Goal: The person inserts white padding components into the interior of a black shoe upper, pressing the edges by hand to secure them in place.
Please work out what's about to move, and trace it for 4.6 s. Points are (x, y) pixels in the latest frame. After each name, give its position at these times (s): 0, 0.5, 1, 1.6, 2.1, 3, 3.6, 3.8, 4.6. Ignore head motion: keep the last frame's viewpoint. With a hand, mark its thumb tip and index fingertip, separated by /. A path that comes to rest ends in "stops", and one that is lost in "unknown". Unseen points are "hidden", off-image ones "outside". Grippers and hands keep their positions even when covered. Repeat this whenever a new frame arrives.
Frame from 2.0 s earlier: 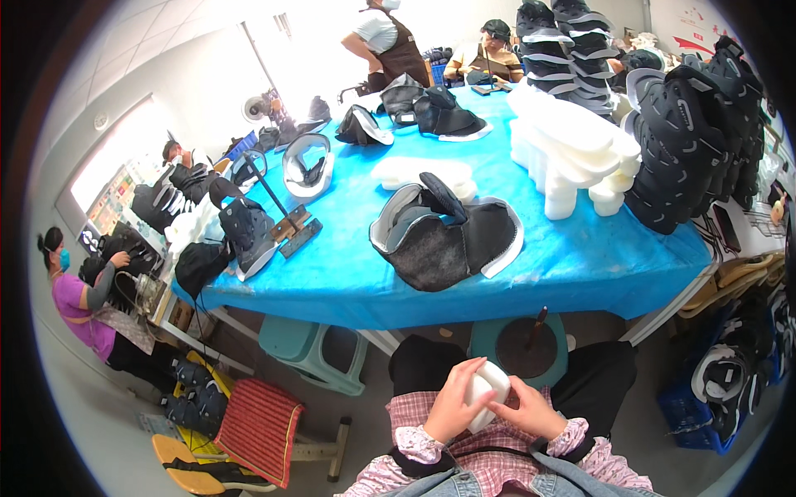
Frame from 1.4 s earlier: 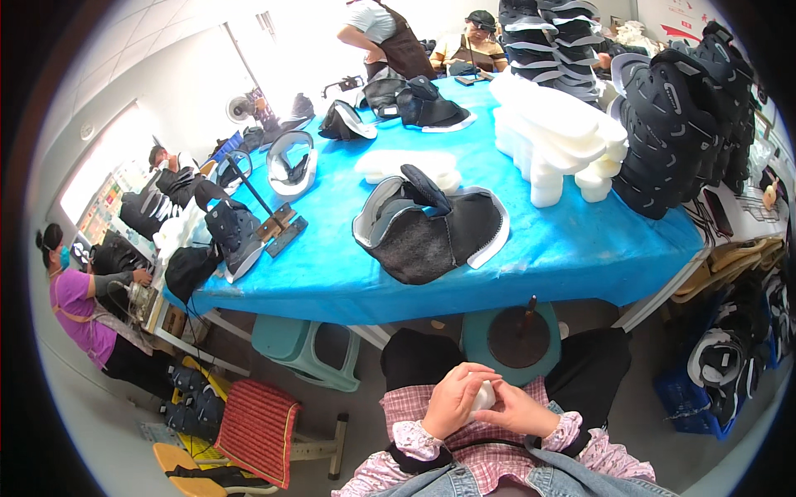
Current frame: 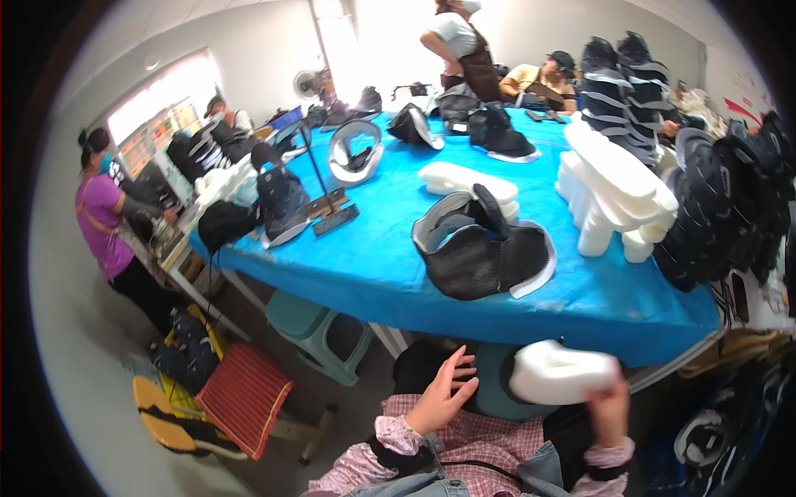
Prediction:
white foam padding piece: (563, 374) (629, 403) (698, 430) (505, 412) (493, 421) (489, 410) (492, 407) (491, 406) (546, 403)
left hand: (476, 381)/(462, 344) (500, 398)/(506, 370) (499, 394)/(507, 369) (497, 408)/(507, 386) (495, 405)/(498, 395) (482, 405)/(487, 390) (483, 400)/(487, 385) (483, 401)/(486, 379) (467, 423)/(498, 401)

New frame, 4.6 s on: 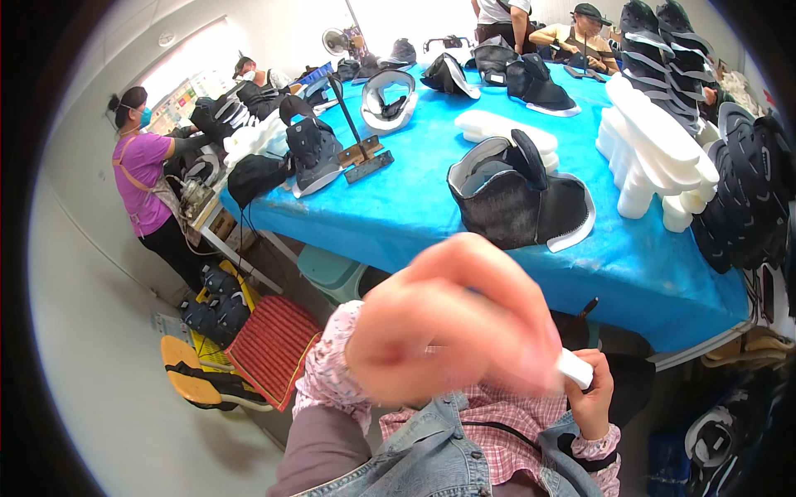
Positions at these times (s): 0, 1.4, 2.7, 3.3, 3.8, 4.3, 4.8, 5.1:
white foam padding piece: (573, 368) hidden (619, 384) (642, 248) (572, 216) (579, 178) (588, 160) (536, 118)
black shoe upper: (517, 198) (517, 198) (517, 198) (517, 198) (517, 198) (517, 198) (521, 199) (546, 234)
right hand: (559, 374)/(572, 363) (575, 403)/(591, 387) (641, 377)/(653, 361) (657, 275)/(670, 261) (592, 227)/(612, 180) (587, 193)/(599, 173) (597, 155)/(588, 161) (543, 126)/(537, 119)

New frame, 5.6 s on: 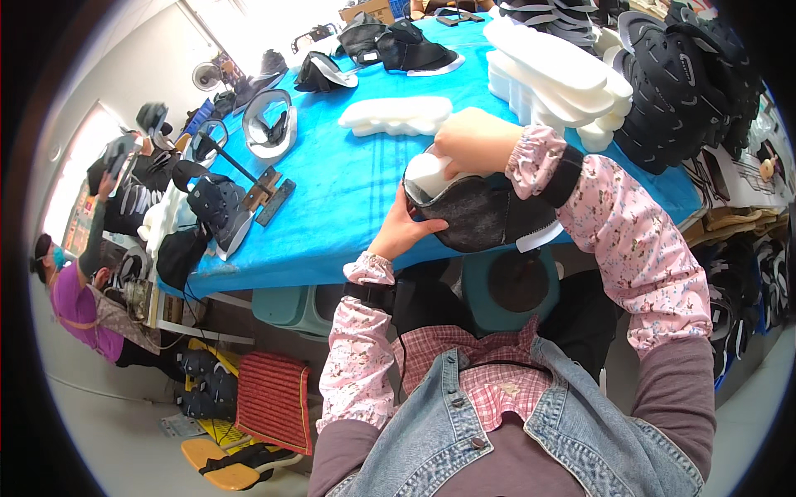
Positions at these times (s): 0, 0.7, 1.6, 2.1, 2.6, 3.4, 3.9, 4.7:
white foam padding piece: (427, 174) (423, 180) (431, 183) (440, 183) (442, 175) (463, 169) (454, 164) (448, 171)
black shoe upper: (479, 209) (474, 213) (486, 214) (477, 220) (481, 217) (487, 220) (481, 210) (500, 206)
left hand: (447, 221)/(418, 168) (449, 221)/(422, 171) (434, 157)/(433, 143) (440, 162)/(438, 157) (435, 158)/(430, 156) (456, 175)/(439, 161) (443, 155)/(430, 152) (438, 166)/(423, 162)
right hand: (452, 171)/(449, 154) (447, 179)/(448, 162) (450, 182)/(450, 158) (457, 166)/(474, 162) (457, 169)/(462, 144) (480, 152)/(482, 135) (470, 153)/(473, 132) (463, 150)/(468, 139)

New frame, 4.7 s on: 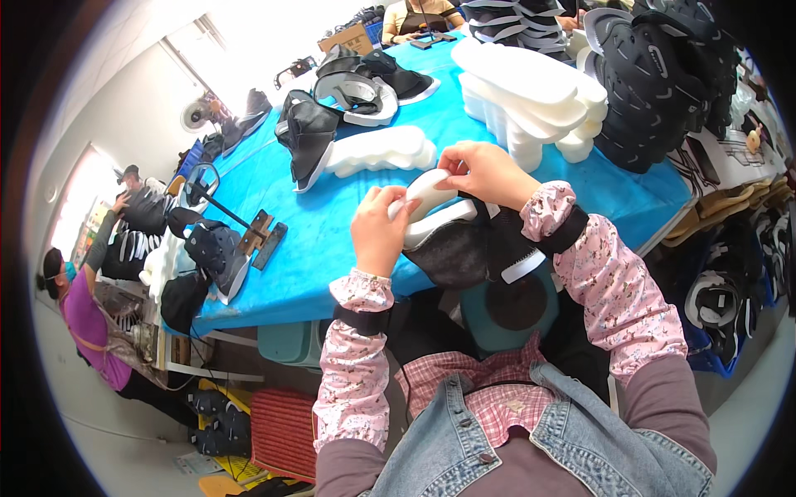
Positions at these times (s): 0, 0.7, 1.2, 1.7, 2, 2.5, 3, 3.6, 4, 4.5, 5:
white foam padding piece: (429, 203) (426, 203) (428, 206) (443, 239) (446, 239) (441, 228) (427, 245) (410, 181) (409, 193) stops
black shoe upper: (470, 244) (468, 243) (471, 246) (471, 219) (471, 219) (477, 234) (489, 219) (466, 218) (458, 231) (449, 229) (451, 225)
left hand: (419, 199)/(404, 196) (410, 195)/(399, 195) (415, 205)/(400, 202) (423, 241)/(414, 236) (426, 244)/(420, 241) (425, 230)/(410, 225) (412, 243)/(415, 210) (403, 185)/(399, 158) (404, 225)/(402, 215) (391, 207)/(398, 195) (398, 214)/(402, 198)
right hand: (441, 180)/(445, 168) (431, 177)/(440, 162) (440, 182)/(443, 169) (458, 231)/(462, 213) (465, 235)/(464, 198) (460, 220)/(463, 199) (451, 229)/(449, 222) (426, 233)/(430, 201) (440, 198)/(441, 191) (437, 181)/(431, 166) (431, 181)/(430, 167)

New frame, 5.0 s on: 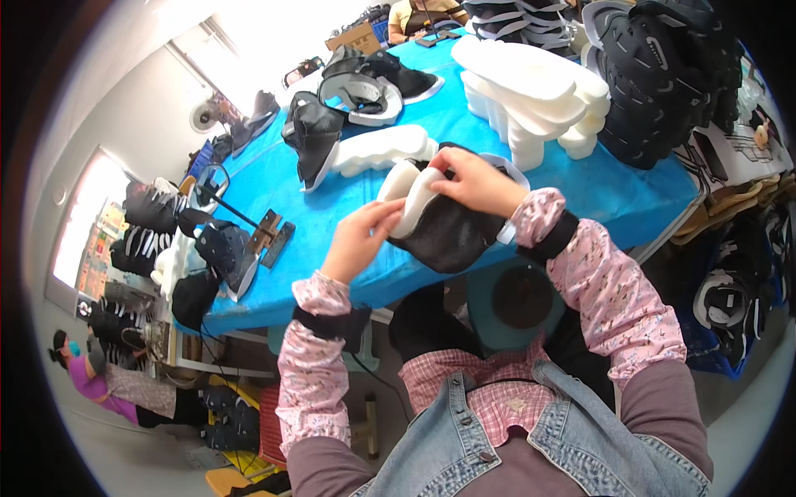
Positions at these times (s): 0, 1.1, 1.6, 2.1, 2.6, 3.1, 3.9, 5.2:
white foam padding piece: (410, 196) (409, 196) (408, 195) (404, 200) (392, 209) (375, 209) (414, 249) (423, 232)
black shoe upper: (453, 224) (454, 227) (457, 228) (449, 231) (453, 208) (439, 207) (402, 174) (417, 191)
left hand: (400, 213)/(404, 198) (417, 217)/(407, 212) (415, 229)/(409, 223) (404, 225)/(406, 224) (425, 249)/(406, 246) (401, 269)/(374, 247) (402, 254)/(401, 244) (422, 238)/(412, 231)
right hand: (432, 181)/(432, 167) (449, 191)/(444, 187) (451, 199)/(447, 198) (446, 217)/(443, 208) (435, 233)/(426, 211) (432, 237)/(416, 210) (446, 226)/(446, 221) (442, 228)/(448, 220)

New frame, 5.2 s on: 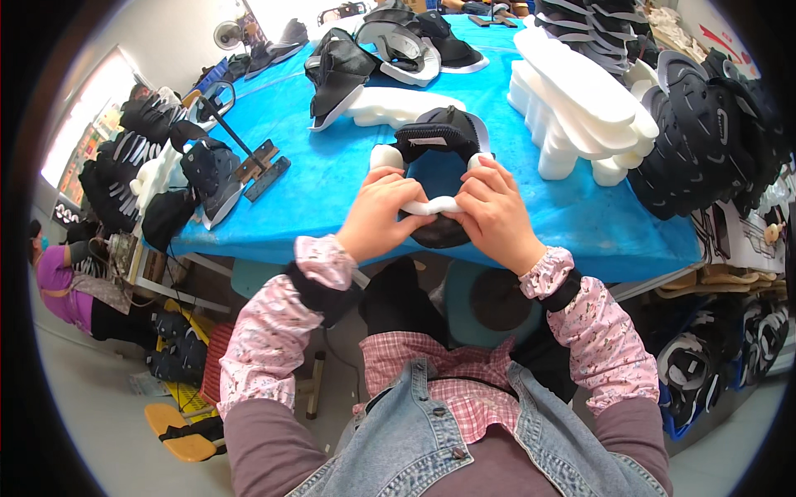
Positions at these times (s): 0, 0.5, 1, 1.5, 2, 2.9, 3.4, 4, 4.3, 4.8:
white foam padding piece: (432, 206) (424, 220) (443, 275) (528, 254) hidden hidden hidden hidden hidden (441, 293)
black shoe upper: (438, 162) (435, 165) (438, 188) (445, 187) (494, 215) (370, 223) (456, 216) (463, 227) (456, 266) (440, 268)
left hand: (428, 212)/(420, 202) (381, 190)/(387, 177) (385, 201)/(374, 186) (436, 254)/(467, 218) (401, 257)/(380, 214) (446, 282)/(431, 253) (455, 262)/(456, 243) (397, 275)/(382, 233) (410, 355)/(411, 312) (338, 313)/(332, 251)
right hand: (453, 208)/(462, 202) (445, 244)/(464, 194) (431, 298)/(443, 250) (460, 272)/(456, 246) (470, 239)/(479, 189) (478, 270)/(477, 252) (576, 190)/(574, 178) (592, 228)/(601, 220) (542, 269)/(545, 239) (574, 257)/(569, 237)

